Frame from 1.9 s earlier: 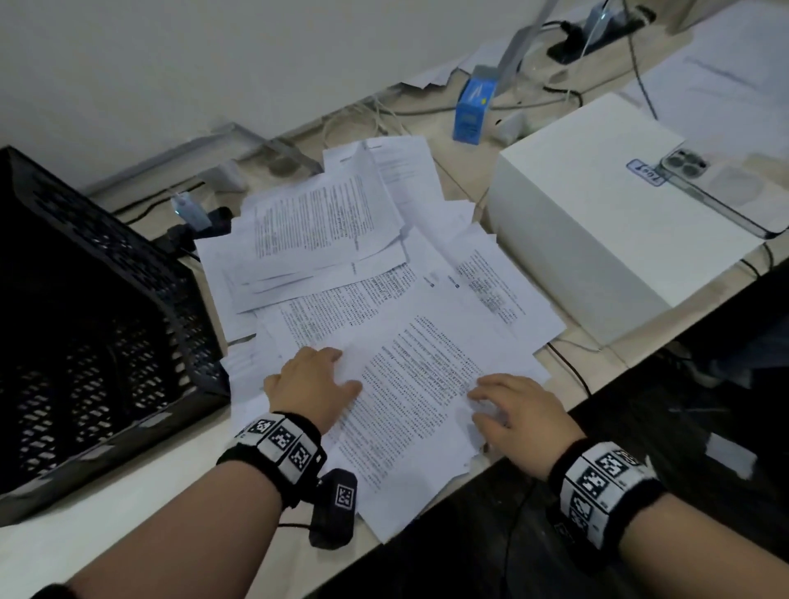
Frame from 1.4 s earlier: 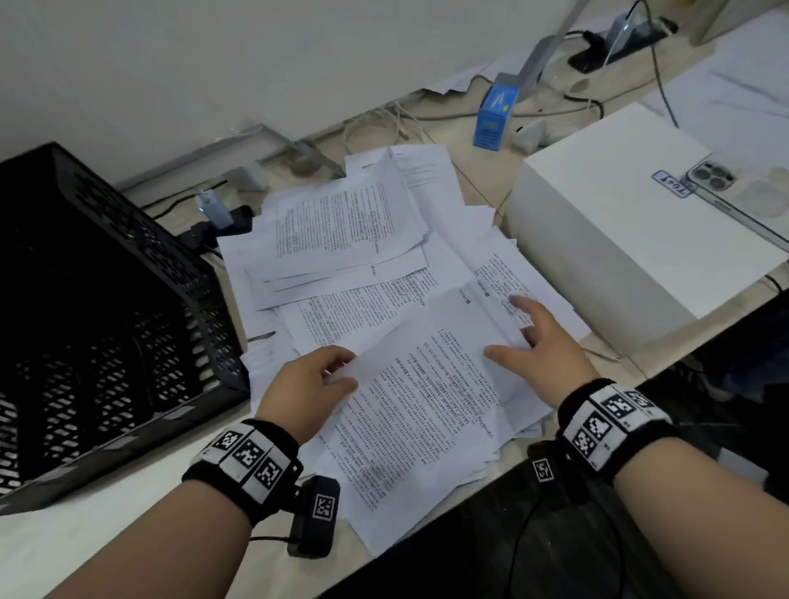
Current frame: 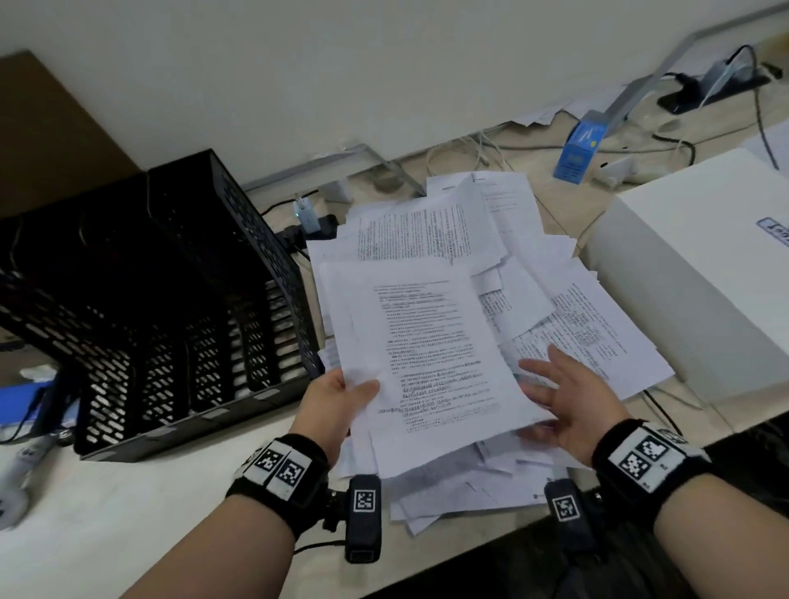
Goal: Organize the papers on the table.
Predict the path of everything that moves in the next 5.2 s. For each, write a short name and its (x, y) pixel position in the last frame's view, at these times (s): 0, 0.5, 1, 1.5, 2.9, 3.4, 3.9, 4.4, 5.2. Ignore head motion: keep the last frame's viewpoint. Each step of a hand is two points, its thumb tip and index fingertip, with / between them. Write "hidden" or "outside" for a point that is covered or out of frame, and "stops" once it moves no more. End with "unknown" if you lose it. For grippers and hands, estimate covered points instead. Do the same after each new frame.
stack of papers with dense text: (425, 358) (442, 340) (411, 380) (402, 380) (400, 343) (396, 350) (400, 359) stops
left hand: (374, 386)/(379, 377) (337, 374)/(350, 369) (364, 398)/(371, 399) (349, 390)/(360, 388) (364, 384)/(366, 375) (360, 387)/(362, 375) (366, 393)/(369, 385) (376, 387)/(375, 378) (376, 382)/(380, 382)
right hand: (540, 347)/(516, 362) (517, 360)/(508, 359) (454, 353)/(457, 372) (485, 254)/(502, 235) (507, 288)/(501, 314) (499, 264)/(491, 254) (552, 262)/(563, 256) (475, 355)/(466, 368) (477, 340)/(466, 355)

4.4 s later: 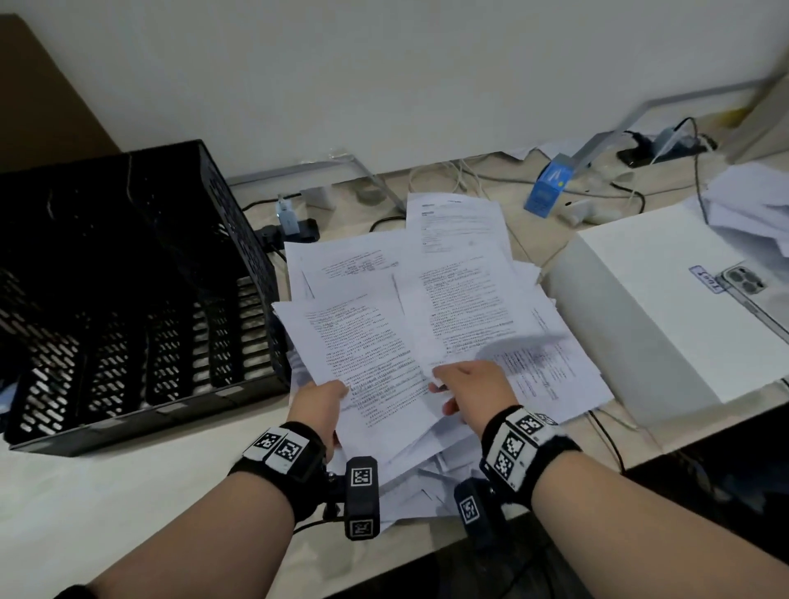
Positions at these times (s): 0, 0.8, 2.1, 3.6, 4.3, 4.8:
stack of papers with dense text: (370, 368) (372, 363) (376, 355) (349, 306) (455, 284) (460, 337)
left hand: (344, 391)/(344, 383) (344, 386)/(349, 387) (356, 332)/(357, 350) (315, 342)/(317, 321) (364, 307)/(367, 284) (406, 360)/(399, 335)
right hand: (443, 366)/(433, 378) (446, 352)/(434, 365) (437, 379)/(432, 374) (448, 359)/(443, 355) (546, 299)/(552, 289) (530, 357)/(528, 353)

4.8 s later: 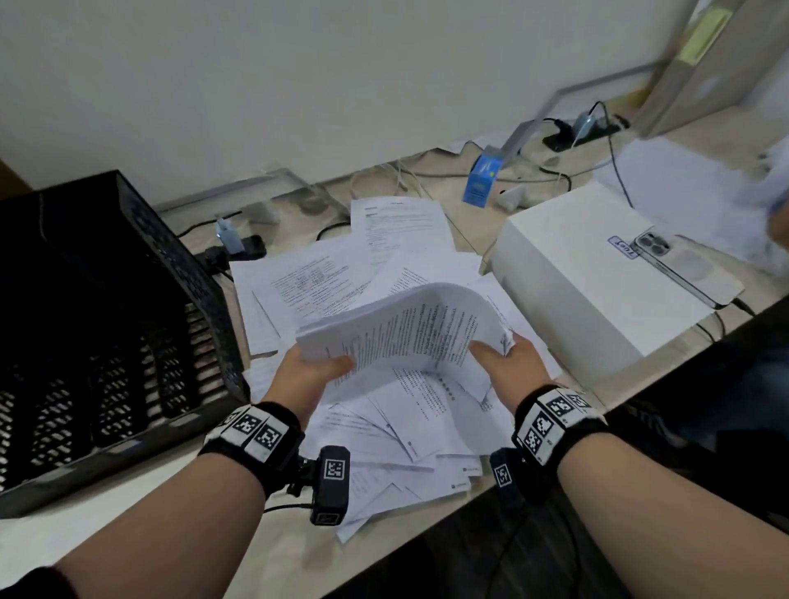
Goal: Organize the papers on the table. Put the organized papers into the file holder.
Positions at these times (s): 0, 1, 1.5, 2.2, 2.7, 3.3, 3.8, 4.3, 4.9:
stack of papers with dense text: (407, 331) (261, 353) (110, 391) (69, 427) (161, 350) (129, 340) (104, 336) (102, 306) (74, 350)
left hand: (357, 361)/(349, 338) (155, 324)/(154, 351) outside outside (54, 433)/(59, 409) (122, 413)/(128, 400) (113, 400)/(124, 392) (92, 413)/(114, 381) (125, 441)/(123, 456)
right hand: (474, 340)/(472, 337) (359, 314)/(352, 292) (167, 362)/(162, 365) (117, 439)/(138, 421) (196, 342)/(223, 343) (161, 349)/(140, 384) (125, 338)/(117, 376) (94, 353)/(147, 392) (135, 404)/(155, 369)

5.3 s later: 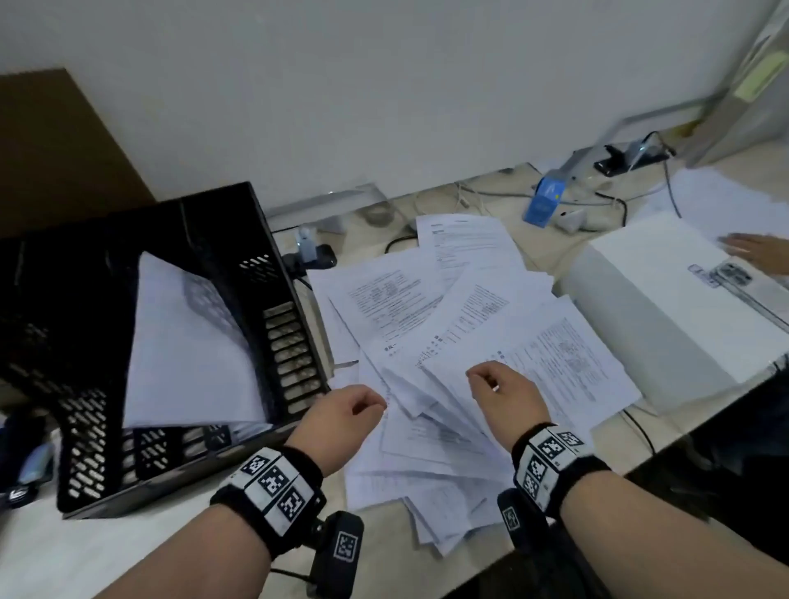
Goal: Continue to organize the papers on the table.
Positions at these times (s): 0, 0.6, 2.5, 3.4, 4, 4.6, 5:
stack of papers with tables: (542, 368) (532, 381) (452, 332) (477, 342) (494, 351) (527, 330) (543, 325)
left hand: (379, 405)/(386, 410) (436, 360)/(401, 336) (372, 365)/(372, 352) (371, 383)/(374, 367) (385, 415)/(388, 381) (372, 373)/(377, 370) (442, 401)/(408, 351)
right hand: (474, 375)/(467, 381) (564, 412)/(553, 391) (526, 371)/(528, 359) (534, 366)/(524, 369) (546, 359)/(540, 356) (564, 350)/(560, 337) (575, 350)/(571, 342)

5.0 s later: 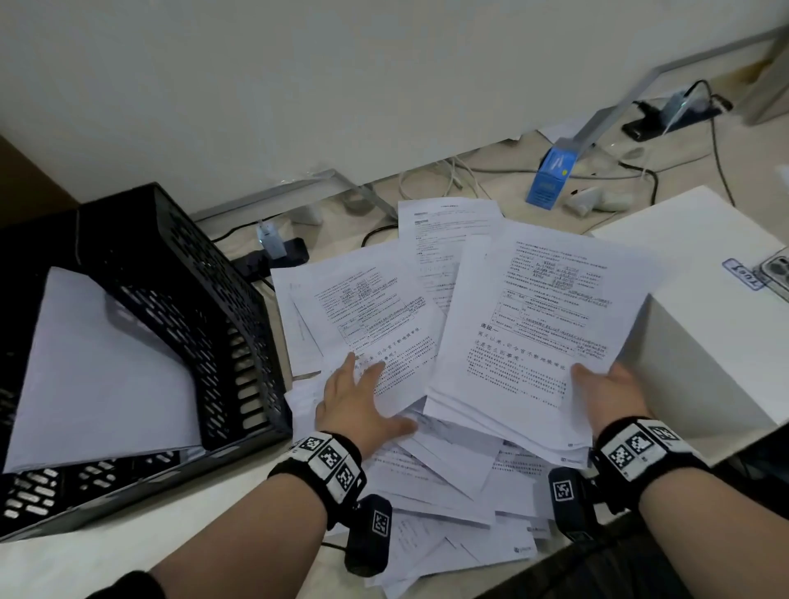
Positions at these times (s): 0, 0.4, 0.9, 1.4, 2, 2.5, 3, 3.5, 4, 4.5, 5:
stack of papers with tables: (542, 331) (510, 338) (440, 371) (422, 405) (398, 293) (416, 403) (380, 365) (348, 356) (177, 362) outside outside
left hand: (413, 421)/(382, 361) (372, 414)/(387, 410) (336, 392)/(338, 385) (363, 426)/(367, 422) (346, 357)/(346, 330) (349, 362)/(357, 359) (333, 364)/(340, 349) (297, 359)/(305, 344) (113, 435)/(118, 383) outside outside
right hand: (576, 364)/(574, 353) (541, 370)/(537, 360) (485, 395)/(481, 382) (465, 415)/(461, 394) (471, 365)/(464, 342) (467, 400)/(462, 383) (456, 404)/(455, 394) (441, 419)/(438, 422) (331, 420)/(332, 408) (125, 511)/(111, 497) (11, 411)/outside

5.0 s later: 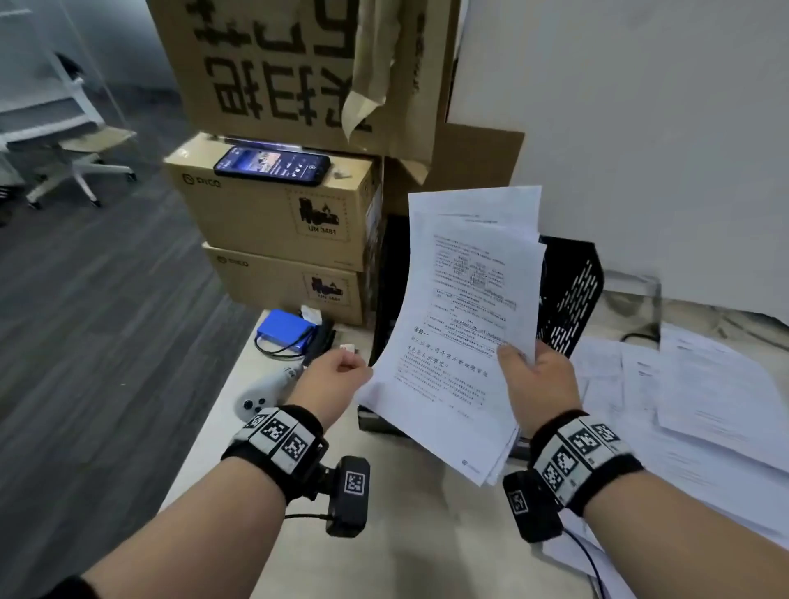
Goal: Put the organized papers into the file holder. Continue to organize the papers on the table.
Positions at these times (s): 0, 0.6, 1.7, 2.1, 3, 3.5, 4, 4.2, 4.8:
stack of papers with tables: (462, 333) (419, 314) (387, 314) (387, 314) hidden hidden hidden hidden hidden
stack of papers with bold headings: (721, 393) (721, 393) (721, 393) (721, 393) (721, 393) (724, 426) (700, 438) (725, 486) (745, 521)
left hand: (369, 367)/(367, 365) (414, 375)/(406, 347) (446, 442)/(438, 454) (587, 483)/(587, 495) (690, 478)/(689, 458) (683, 474)/(680, 472) (664, 468)/(684, 466) (664, 502)/(698, 518) (698, 461)/(661, 433)
right hand: (503, 344)/(493, 347) (442, 340)/(434, 311) (473, 389)/(465, 396) (670, 482)/(657, 480) outside outside outside outside outside

